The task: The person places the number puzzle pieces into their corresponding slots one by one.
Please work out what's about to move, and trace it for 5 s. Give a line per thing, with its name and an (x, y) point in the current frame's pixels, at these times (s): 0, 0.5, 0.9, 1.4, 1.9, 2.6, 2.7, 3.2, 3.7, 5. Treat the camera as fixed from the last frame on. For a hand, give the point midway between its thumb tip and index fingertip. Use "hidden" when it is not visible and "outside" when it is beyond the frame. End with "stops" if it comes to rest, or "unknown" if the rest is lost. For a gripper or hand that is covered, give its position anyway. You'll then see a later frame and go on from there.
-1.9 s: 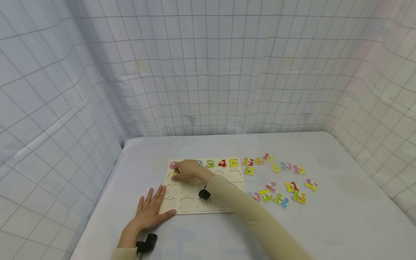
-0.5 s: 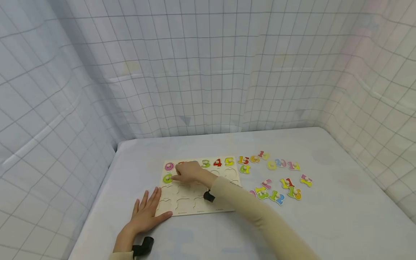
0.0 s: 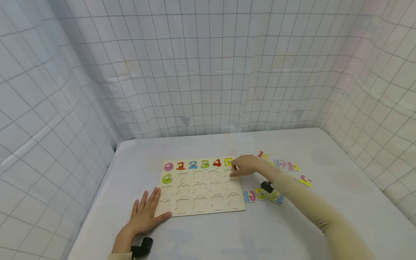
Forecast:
pink number 7 puzzle piece: (266, 185) (266, 185) (266, 184) (263, 180) (235, 174) (187, 175) (185, 175) (182, 177) stops
right hand: (227, 175) (258, 183) (257, 185) (255, 179) (229, 172) (182, 173) (181, 173) (176, 174) (177, 177) (243, 158)

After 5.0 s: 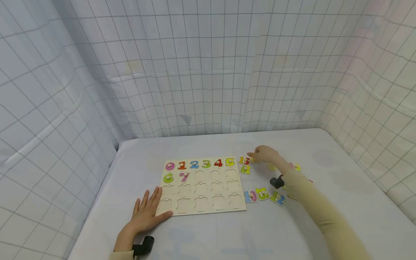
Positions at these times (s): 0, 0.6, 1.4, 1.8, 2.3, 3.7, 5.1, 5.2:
yellow number 8 puzzle piece: (272, 167) (272, 167) (271, 166) (252, 163) (214, 172) (200, 177) stops
right hand: (245, 157) (264, 163) (263, 164) (245, 162) (208, 169) (193, 174) (249, 159) (249, 160)

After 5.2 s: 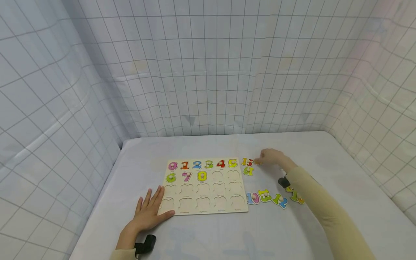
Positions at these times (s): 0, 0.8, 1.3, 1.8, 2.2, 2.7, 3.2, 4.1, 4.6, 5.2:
orange number 9 puzzle piece: (259, 162) (258, 162) (238, 168) (220, 174) stops
right hand: (252, 162) (250, 161) (231, 165) (212, 172) (211, 174) (211, 176) (211, 176) (256, 163) (247, 192) (245, 196)

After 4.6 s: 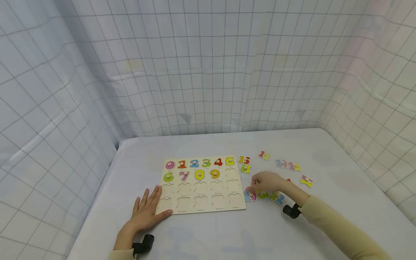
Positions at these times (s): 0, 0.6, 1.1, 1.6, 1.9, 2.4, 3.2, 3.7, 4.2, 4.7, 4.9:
blue and pink number 10 puzzle piece: (250, 196) (250, 193) (239, 176) (230, 173) stops
right hand: (245, 189) (243, 193) (232, 176) (224, 173) (224, 173) (225, 173) (237, 167) (225, 172) (224, 173) (247, 167) (263, 167)

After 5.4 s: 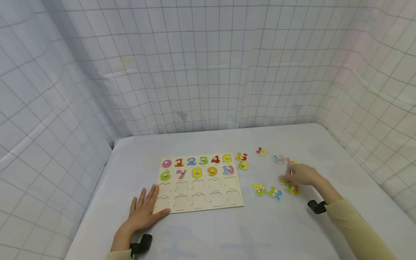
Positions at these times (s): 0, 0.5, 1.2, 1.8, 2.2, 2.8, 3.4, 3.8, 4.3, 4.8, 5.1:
yellow and red number 11 puzzle piece: (285, 180) (284, 179) (256, 166) (208, 176) (181, 184) (163, 187) stops
right hand: (277, 179) (277, 180) (248, 168) (201, 176) (174, 183) (155, 189) (153, 189) (154, 189) (157, 189) (194, 182) (231, 179)

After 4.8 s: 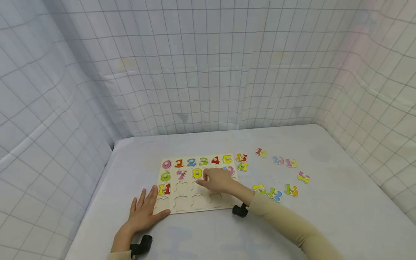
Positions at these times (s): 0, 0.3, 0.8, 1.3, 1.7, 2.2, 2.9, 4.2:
green and blue number 12 puzzle piece: (275, 194) (275, 194) (275, 194) (274, 195) (273, 192) (250, 182) (189, 186) (180, 187)
right hand: (195, 182) (232, 180) (266, 191) (268, 196) (266, 192) (240, 182) (181, 188) (172, 188)

